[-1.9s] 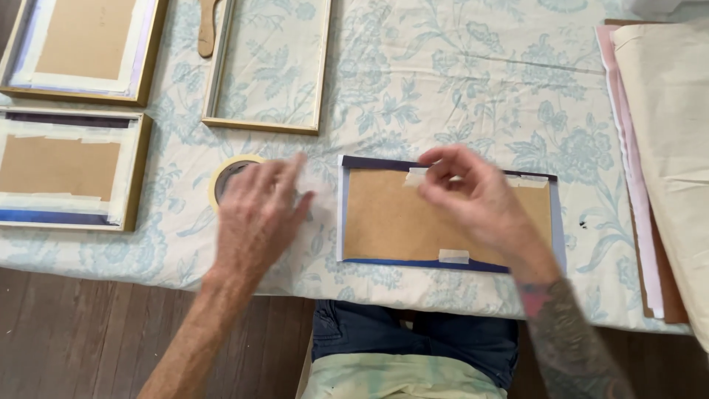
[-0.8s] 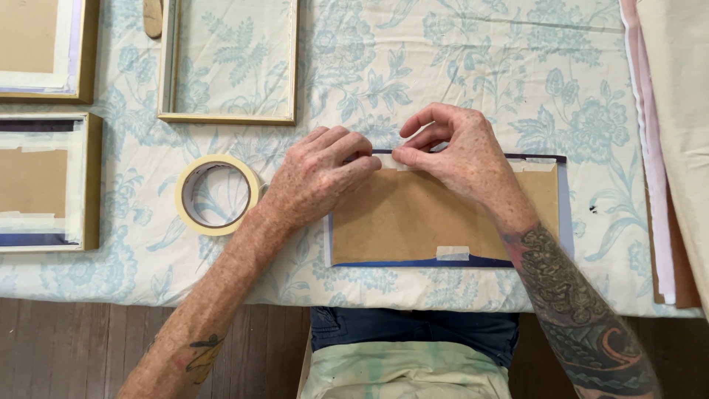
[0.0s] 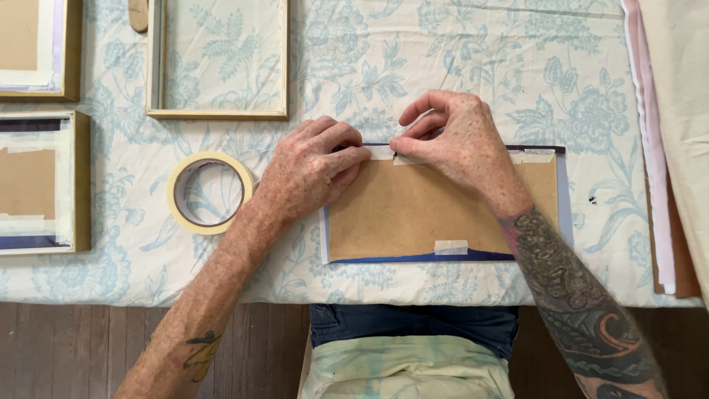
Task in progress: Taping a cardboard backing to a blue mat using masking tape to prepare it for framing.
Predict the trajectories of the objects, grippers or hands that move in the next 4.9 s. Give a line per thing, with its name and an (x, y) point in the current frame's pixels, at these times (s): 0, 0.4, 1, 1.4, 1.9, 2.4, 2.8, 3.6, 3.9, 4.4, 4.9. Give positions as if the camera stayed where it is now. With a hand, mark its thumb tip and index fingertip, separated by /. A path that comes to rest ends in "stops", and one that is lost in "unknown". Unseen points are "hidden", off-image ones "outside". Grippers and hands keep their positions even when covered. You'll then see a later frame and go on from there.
short strip of masking tape: (381, 153) (389, 140) (388, 152) (381, 155) stops
left hand: (364, 153)/(365, 157) (364, 146)/(372, 151) (366, 149)/(371, 157) (362, 153)/(368, 158) (361, 155)/(368, 157) (361, 156)/(364, 156) (359, 157)/(361, 157) (356, 157)/(359, 159) (357, 156)/(362, 161) (357, 154)/(349, 162) (360, 154)/(356, 157)
right hand: (399, 145)/(399, 124) (403, 143)/(392, 120) (401, 148)/(404, 132) (400, 152)/(404, 131) (397, 152)/(399, 129) (395, 154)/(397, 127) (395, 154)/(395, 127) (392, 153)/(391, 126) (390, 156)/(389, 128) (392, 159)/(390, 130) (386, 174)/(385, 152)

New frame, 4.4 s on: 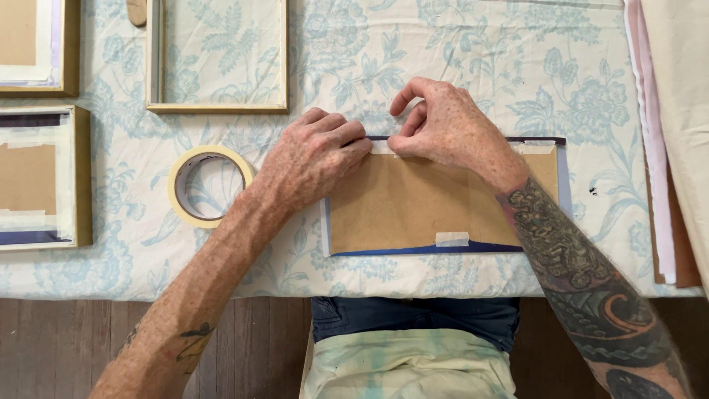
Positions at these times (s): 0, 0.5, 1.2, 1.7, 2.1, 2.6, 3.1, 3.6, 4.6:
left hand: (360, 146)/(352, 154) (363, 146)/(359, 148) (366, 145)/(373, 145) (364, 148)/(368, 151) (365, 151)/(366, 154) (363, 153)/(366, 155) (365, 153)/(368, 153) (356, 172)/(370, 155) (310, 190)/(303, 183)
right hand: (395, 151)/(393, 122) (389, 165)/(388, 143) (388, 144)/(387, 141) (389, 148)/(390, 146) (390, 149)/(392, 145) (390, 149)/(393, 147) (390, 153)/(391, 148) (394, 170)/(389, 145) (338, 133)/(335, 132)

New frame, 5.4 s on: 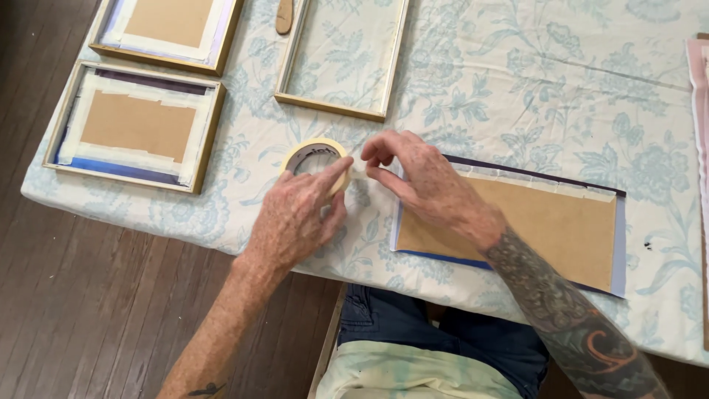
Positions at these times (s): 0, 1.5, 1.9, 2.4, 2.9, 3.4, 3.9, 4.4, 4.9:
roll of masking tape: (316, 171) hidden (289, 147) stops
short strip of masking tape: hidden (339, 162) (419, 178) (439, 174) (434, 164) (435, 159) stops
left hand: (340, 197)/(351, 160) (328, 157)/(333, 161) (327, 148)/(336, 123) (418, 175)/(434, 177) (423, 163)/(424, 170) (425, 161)/(428, 168) (421, 159)/(421, 165) (413, 162)/(415, 164) (409, 165)/(415, 162)
right hand: (364, 173)/(365, 162) (344, 171)/(346, 165) (413, 194)/(413, 154) (443, 178)/(444, 171) (441, 162)/(439, 161) (443, 160)/(439, 157) (446, 161)/(444, 150) (439, 162)/(447, 147) (444, 162)/(450, 145)

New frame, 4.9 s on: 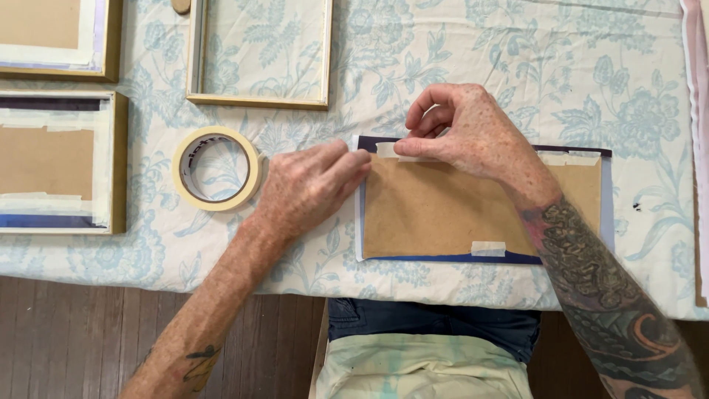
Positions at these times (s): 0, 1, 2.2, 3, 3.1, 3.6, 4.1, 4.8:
left hand: (362, 162)/(368, 157) (368, 154)/(374, 151) (373, 155)/(354, 165) (371, 157)/(367, 160) (370, 158)/(371, 158) (370, 153)/(369, 151) (371, 153)/(377, 156) (373, 154)/(376, 157)
right hand: (400, 154)/(406, 131) (397, 153)/(400, 130) (396, 152)/(398, 134) (406, 151)/(412, 134) (414, 151)/(413, 134) (393, 161)/(388, 146) (394, 153)/(391, 151) (395, 158)/(393, 154)

